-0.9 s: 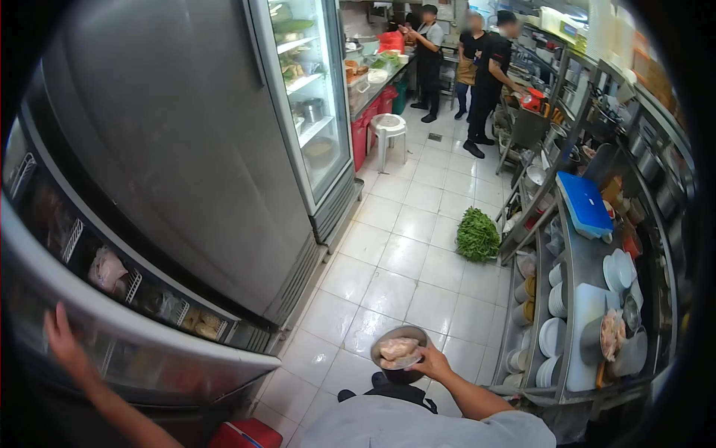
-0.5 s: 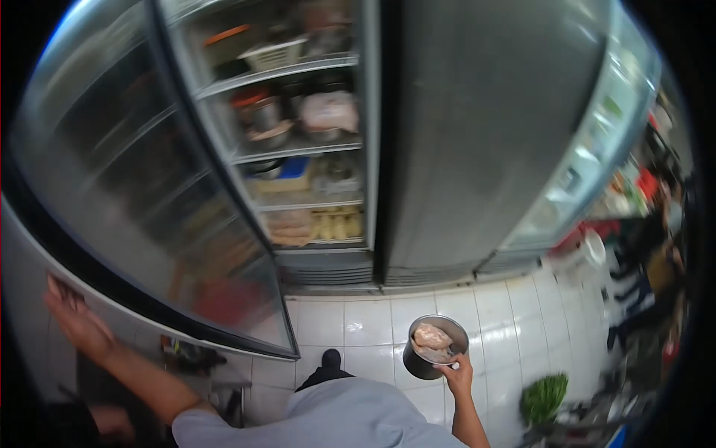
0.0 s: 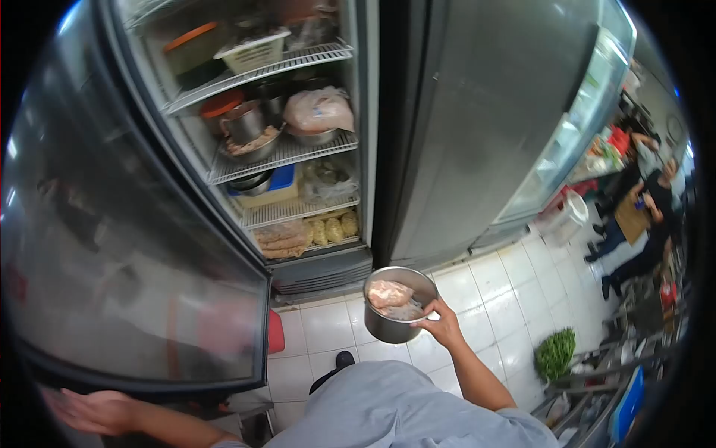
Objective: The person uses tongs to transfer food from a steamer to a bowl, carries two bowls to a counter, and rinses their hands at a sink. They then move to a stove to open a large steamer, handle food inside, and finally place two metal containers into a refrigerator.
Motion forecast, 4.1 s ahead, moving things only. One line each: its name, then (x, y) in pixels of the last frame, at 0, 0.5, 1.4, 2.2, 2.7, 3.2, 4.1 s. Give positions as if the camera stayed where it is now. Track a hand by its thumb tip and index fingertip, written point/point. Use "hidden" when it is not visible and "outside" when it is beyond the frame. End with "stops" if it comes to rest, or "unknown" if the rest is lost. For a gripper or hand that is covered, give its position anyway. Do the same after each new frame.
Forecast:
glass refrigerator door: (129, 246) hidden hidden (80, 276) stops
wide steel pot of bagged meat: (398, 304) (433, 314) (529, 383) (403, 326) (279, 252) (234, 260) (258, 206)
steel pot heaped with bagged meat: hidden hidden hidden (544, 445) (507, 361) (426, 283) (460, 246)
left hand: (77, 397)/(51, 380) (376, 294)/(395, 310) (518, 387)/(514, 380) unknown
right hand: (413, 326)/(428, 317) (422, 349)/(441, 336) unknown

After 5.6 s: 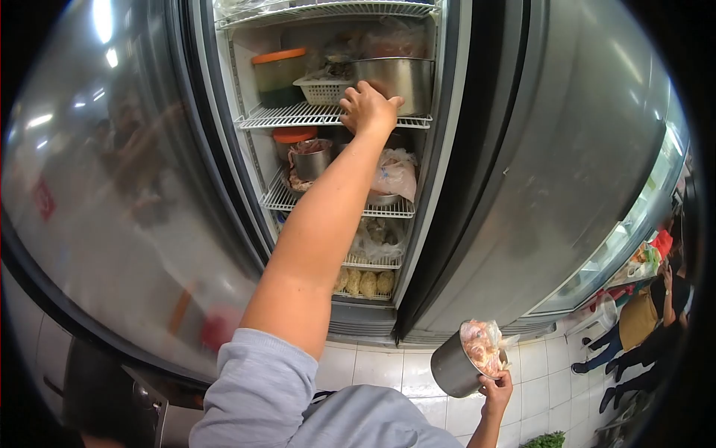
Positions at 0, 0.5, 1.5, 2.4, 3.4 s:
wide steel pot of bagged meat: (393, 85) (398, 85) (392, 85) (379, 89) (378, 107)
steel pot heaped with bagged meat: (469, 360) (465, 359) (480, 340) (535, 118) (367, 35)
left hand: (399, 103)/(361, 87) (399, 88)/(357, 55) (391, 83)/(362, 69) (372, 80)/(351, 77) (378, 90)/(336, 58)
right hand: (483, 378)/(494, 376) (477, 379)/(491, 377) (493, 375)/(512, 366) (617, 139)/(606, 123) outside/(397, 1)

